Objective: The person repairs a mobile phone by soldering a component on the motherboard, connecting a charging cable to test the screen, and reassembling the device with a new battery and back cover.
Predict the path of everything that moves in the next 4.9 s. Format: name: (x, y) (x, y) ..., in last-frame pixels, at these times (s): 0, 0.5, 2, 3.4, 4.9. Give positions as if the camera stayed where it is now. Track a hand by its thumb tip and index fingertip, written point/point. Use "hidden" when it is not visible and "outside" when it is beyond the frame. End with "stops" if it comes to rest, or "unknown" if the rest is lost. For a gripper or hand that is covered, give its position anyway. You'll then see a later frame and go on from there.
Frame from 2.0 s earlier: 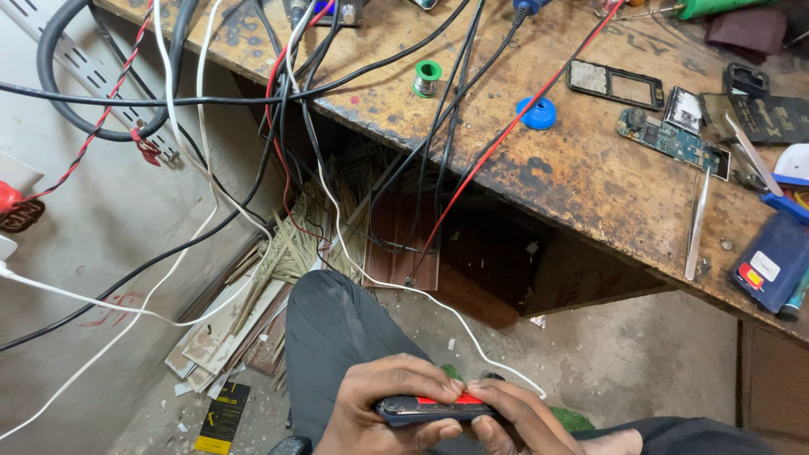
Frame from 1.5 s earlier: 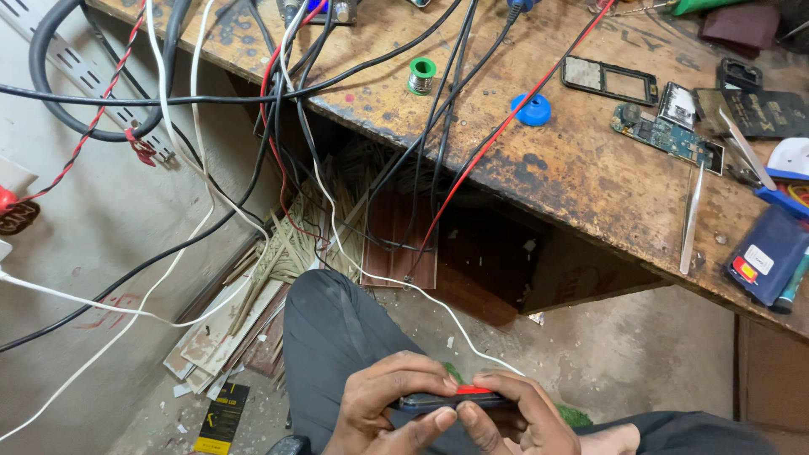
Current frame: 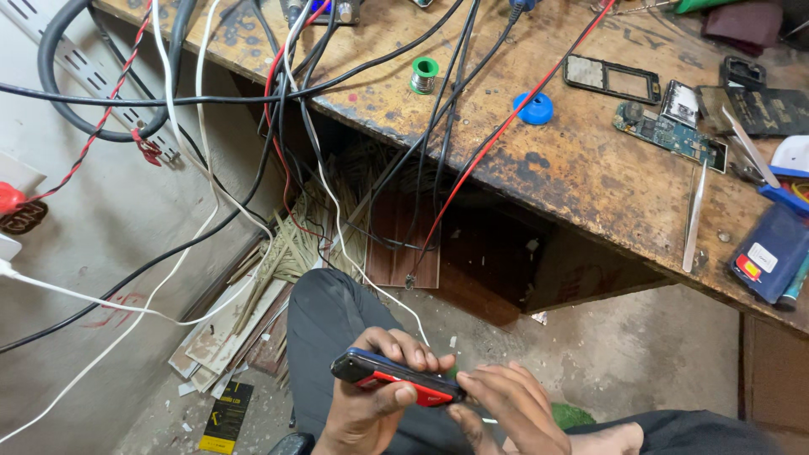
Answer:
black keypad phone: (397, 377) (396, 388) (486, 386) (467, 436) (407, 405)
white charging cable: (360, 274) (354, 273) (386, 271) (402, 281) (349, 268)
left hand: (411, 388)/(395, 357) (407, 398)/(391, 372) (481, 430)/(479, 403) (459, 439)/(475, 417) (349, 398)/(365, 375)
right hand: (454, 410)/(467, 379) (456, 416)/(468, 398) (527, 389)/(507, 368) (497, 426)/(484, 397) (455, 423)/(457, 395)

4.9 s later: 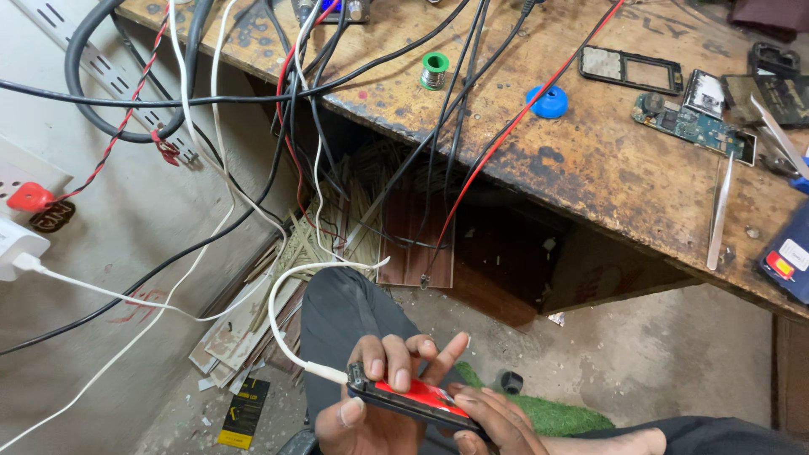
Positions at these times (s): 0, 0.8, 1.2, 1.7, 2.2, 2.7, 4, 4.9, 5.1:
black keypad phone: (417, 403) (543, 385) (456, 389) (391, 347) (382, 339) (415, 347) (448, 374) (435, 371) (434, 370)
red phone battery: (423, 396) hidden hidden (403, 364) (384, 352) (416, 360) (448, 388) (547, 351) (640, 217)
white charging cable: (360, 265) (361, 253) (346, 276) (351, 269) (359, 263) (358, 254) (366, 246) (356, 249) (359, 250)
left hand: (359, 393)/(375, 371) (479, 422)/(463, 413) (454, 387)/(454, 357) (423, 365)/(425, 338) (410, 352)/(417, 324) (406, 351)/(432, 327) (425, 347)/(457, 333) (407, 339)/(449, 343) (404, 338)/(445, 331)
right hand: (467, 424)/(469, 395) (550, 393)/(569, 372) (468, 418)/(468, 394) (485, 401)/(484, 374) outside (687, 338)/(722, 311) (475, 408)/(491, 358) (559, 382)/(572, 371) (619, 254)/(641, 234)

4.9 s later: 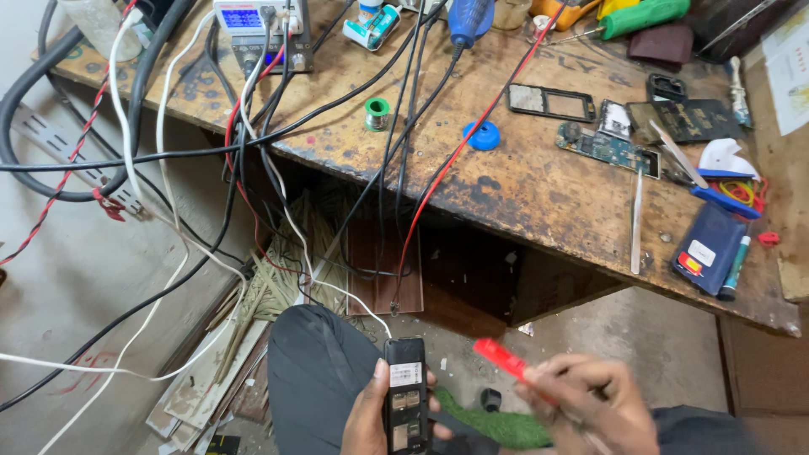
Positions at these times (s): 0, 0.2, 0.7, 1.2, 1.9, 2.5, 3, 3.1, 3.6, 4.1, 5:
black keypad phone: (406, 396) (405, 395) (393, 392) (406, 396) (409, 397) (433, 389) (441, 387) (442, 386) (441, 383) (422, 377) (419, 378)
red phone battery: (506, 361) (569, 229) (546, 185) stops
red and yellow SIM card: (689, 264) (689, 264) (689, 264) (694, 248) (407, 426) (425, 410) (438, 412) (438, 410) (440, 397) (430, 378) (427, 388)
left hand: (375, 367)/(418, 365) (372, 367)/(413, 353) (362, 365)/(402, 347) (371, 354)/(419, 349) (379, 356)/(413, 355) (428, 425)/(429, 343) (437, 421)/(436, 345) (438, 423)/(436, 347) (440, 409)/(433, 343) (425, 385)/(410, 341) (402, 374)/(406, 334)
right hand: (520, 390)/(529, 378) (556, 264)/(571, 244) (690, 264)/(700, 249) (709, 258)/(709, 263) (438, 419)/(434, 394) (454, 394)/(468, 337) (462, 398)/(474, 337) (461, 398)/(475, 337) (458, 390)/(475, 334) (611, 338)/(644, 308) (706, 248)/(718, 220)

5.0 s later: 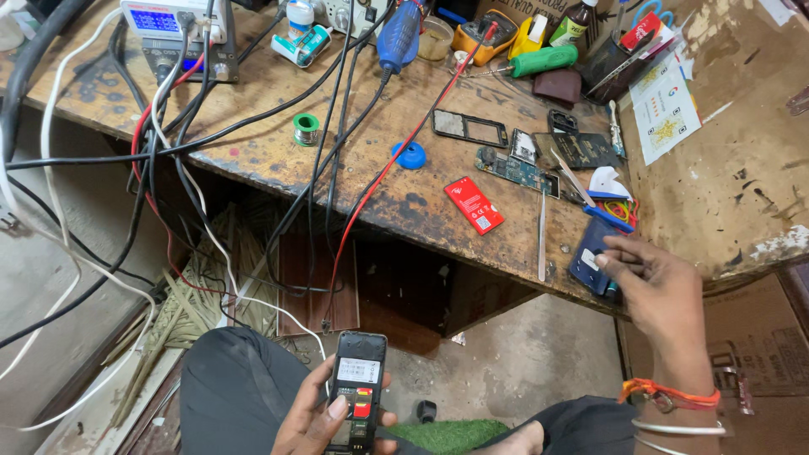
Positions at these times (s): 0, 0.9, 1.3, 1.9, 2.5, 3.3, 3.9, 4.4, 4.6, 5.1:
black keypad phone: (355, 394) (363, 387) (357, 388) (346, 390) (343, 404) (343, 414) stops
white charging cable: (240, 297) (237, 292) (229, 295) (226, 295) (221, 317) (223, 310) stops
red and yellow SIM card: (363, 403) (369, 391) (363, 394) (354, 398) (356, 404) (358, 418) stops
small metal card-slot cover: hidden (421, 383) (431, 400) (415, 405) hidden hidden hidden hidden hidden hidden
left hand: (338, 391)/(343, 350) (358, 392)/(379, 366) (345, 429)/(326, 331) (341, 433)/(323, 337) (343, 441)/(331, 359) (350, 443)/(331, 357) (348, 442)/(330, 355) (349, 443)/(334, 361) stops
right hand: (603, 260)/(611, 237) (435, 380)/(424, 382) (444, 395)/(433, 391) (429, 419)/(425, 394) (402, 447)/(399, 444) outside outside/(400, 453) outside/(389, 450) stops

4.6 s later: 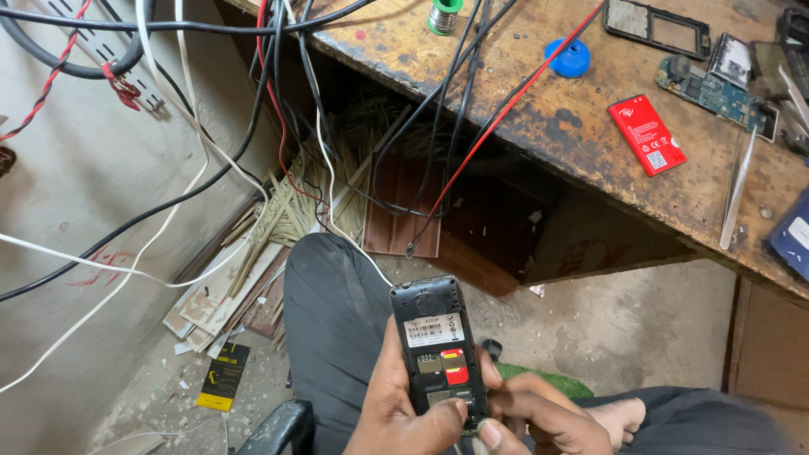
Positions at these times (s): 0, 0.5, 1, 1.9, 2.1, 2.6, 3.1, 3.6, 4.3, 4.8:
small metal card-slot cover: hidden hidden hidden hidden hidden hidden hidden (494, 378) (494, 387) (458, 388)
left hand: (455, 403)/(447, 309) (454, 404)/(448, 308) (456, 400)/(450, 310) (452, 403)/(449, 307) (451, 401)/(447, 305) (448, 395)/(443, 306) (427, 396)/(445, 300) (431, 387)/(451, 308) (408, 347)/(442, 315) (410, 348)/(459, 322)
right hand: (487, 422)/(483, 409) (487, 423)/(485, 408) (488, 421)/(486, 403) (489, 421)/(486, 402) (486, 420)/(484, 403) (478, 420)/(479, 400) (490, 411)/(488, 396) (511, 392)/(514, 370) (508, 396)/(502, 379) (471, 399)/(467, 378)

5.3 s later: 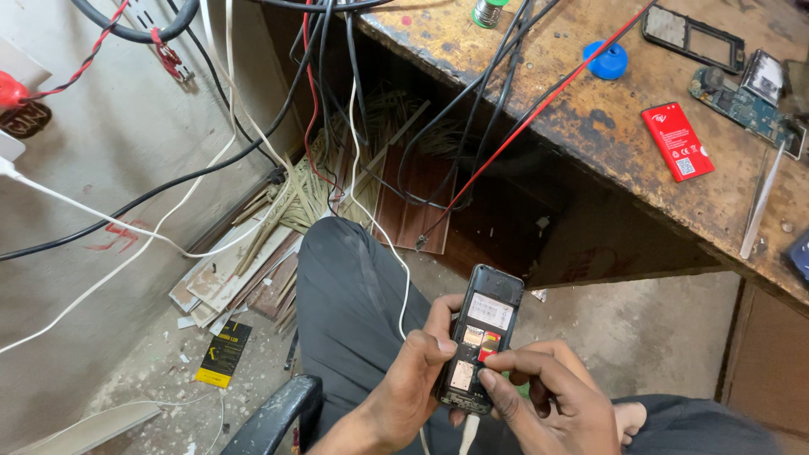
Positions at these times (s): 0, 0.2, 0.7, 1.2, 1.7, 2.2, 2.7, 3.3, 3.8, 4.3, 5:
black keypad phone: (482, 340) (485, 339) (485, 339) (487, 342) (495, 350) (493, 347) (491, 347) (488, 343) (486, 341) (488, 346) (490, 356)
red and yellow SIM card: (488, 346) (493, 347) (491, 349) (495, 352) (500, 360) (498, 357) (497, 357) (496, 353) (493, 352) (495, 356) (497, 364)
small metal card-slot cover: (513, 373) (527, 372) (562, 371) (538, 385) (488, 386) (487, 382) (490, 383) (490, 380) (541, 381) (530, 386) (486, 394)
left hand: (444, 334)/(481, 310) (454, 345)/(483, 306) (485, 384)/(486, 306) (490, 388)/(486, 304) (494, 398)/(492, 321) (494, 395)/(490, 320) (476, 390)/(489, 314) (483, 395)/(487, 309) (484, 388)/(485, 301) (482, 391)/(484, 306) (451, 351)/(486, 312)
right hand: (490, 382)/(497, 364) (506, 377)/(522, 352) (583, 383)/(588, 317) (556, 396)/(585, 347) (515, 401)/(571, 355) (511, 394)/(574, 356) (509, 391)/(559, 348) (511, 390)/(554, 357) (562, 396)/(633, 359) (540, 401)/(542, 384) (512, 417)/(505, 388)

